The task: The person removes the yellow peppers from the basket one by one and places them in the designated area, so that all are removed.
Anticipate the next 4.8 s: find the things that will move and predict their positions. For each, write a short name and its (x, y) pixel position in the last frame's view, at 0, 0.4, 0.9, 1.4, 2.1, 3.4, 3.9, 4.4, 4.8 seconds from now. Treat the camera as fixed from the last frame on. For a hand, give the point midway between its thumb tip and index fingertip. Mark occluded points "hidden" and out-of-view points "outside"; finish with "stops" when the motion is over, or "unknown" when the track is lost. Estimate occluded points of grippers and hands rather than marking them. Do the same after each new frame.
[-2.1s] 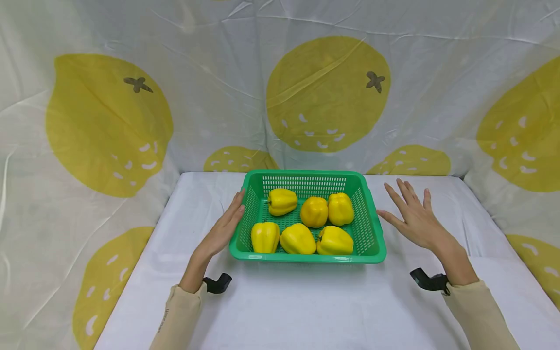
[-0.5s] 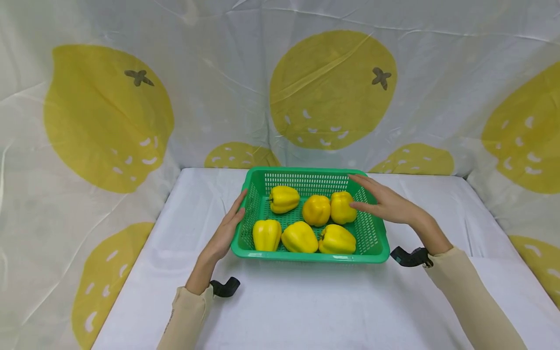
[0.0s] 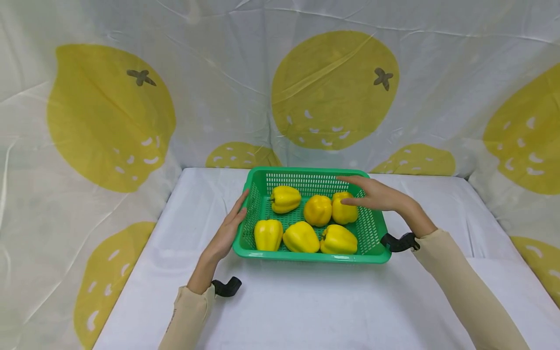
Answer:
yellow bell pepper: (345, 208) (345, 208) (345, 208) (345, 207) (351, 196) (377, 189) (381, 189) (384, 190) (397, 186)
right hand: (334, 190) (330, 196) (328, 203) (329, 203) (342, 189) (375, 182) (375, 184) (380, 186) (394, 181)

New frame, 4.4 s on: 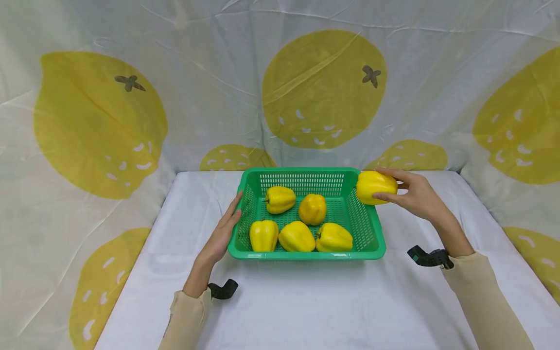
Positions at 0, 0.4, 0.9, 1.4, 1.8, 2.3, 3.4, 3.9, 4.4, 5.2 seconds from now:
yellow bell pepper: (376, 187) (389, 182) (411, 184) (415, 191) (413, 194) stops
right hand: (372, 183) (386, 177) (409, 176) (415, 183) (413, 186) (413, 188) (415, 189) (419, 183) (413, 170) (368, 153)

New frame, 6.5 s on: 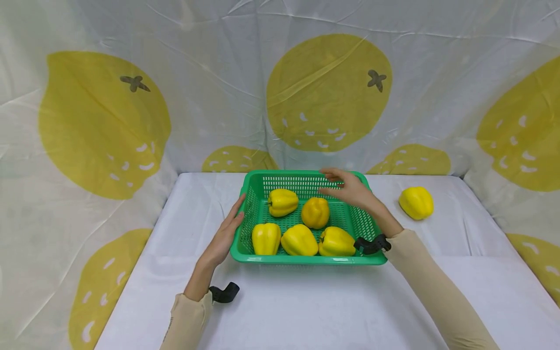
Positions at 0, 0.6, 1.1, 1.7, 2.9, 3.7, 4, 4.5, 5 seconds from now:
right hand: (314, 181) (304, 200) (302, 207) (306, 204) (310, 207) stops

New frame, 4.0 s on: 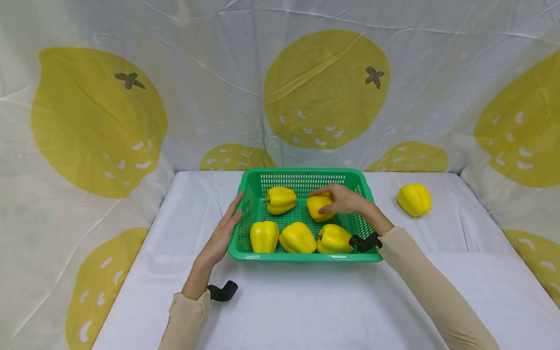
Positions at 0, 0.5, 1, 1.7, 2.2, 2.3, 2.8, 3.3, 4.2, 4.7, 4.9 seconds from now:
darker yellow bell pepper: (321, 206) (322, 206) (323, 207) (324, 207) (324, 207) (324, 207) (324, 207) (323, 208) (321, 200) (330, 194) (336, 191)
right hand: (308, 205) (308, 206) (309, 206) (310, 206) (309, 205) (309, 205) (309, 205) (308, 207) (308, 197) (318, 190) (325, 186)

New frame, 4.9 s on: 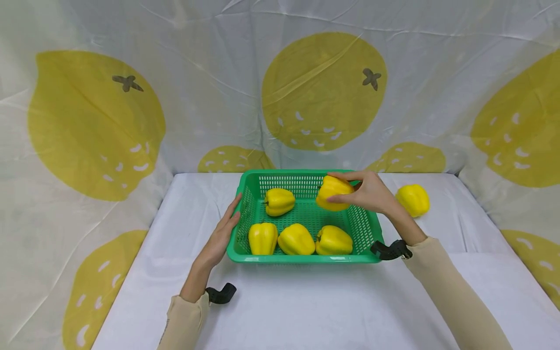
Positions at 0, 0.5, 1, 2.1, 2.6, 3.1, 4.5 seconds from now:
darker yellow bell pepper: (334, 193) (356, 186) (378, 184) (431, 178) (442, 183) (447, 189) (444, 201)
right hand: (323, 187) (347, 179) (370, 176) (428, 169) (439, 173) (445, 178) (446, 190)

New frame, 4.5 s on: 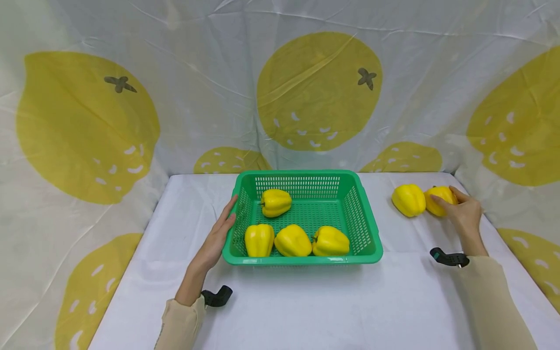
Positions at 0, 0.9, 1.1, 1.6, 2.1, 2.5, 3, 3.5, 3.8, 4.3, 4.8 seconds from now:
right hand: (442, 189) (439, 188) (439, 188) (440, 188) (442, 182) (430, 167) (400, 152) (365, 146) (349, 147) (320, 151) (295, 161)

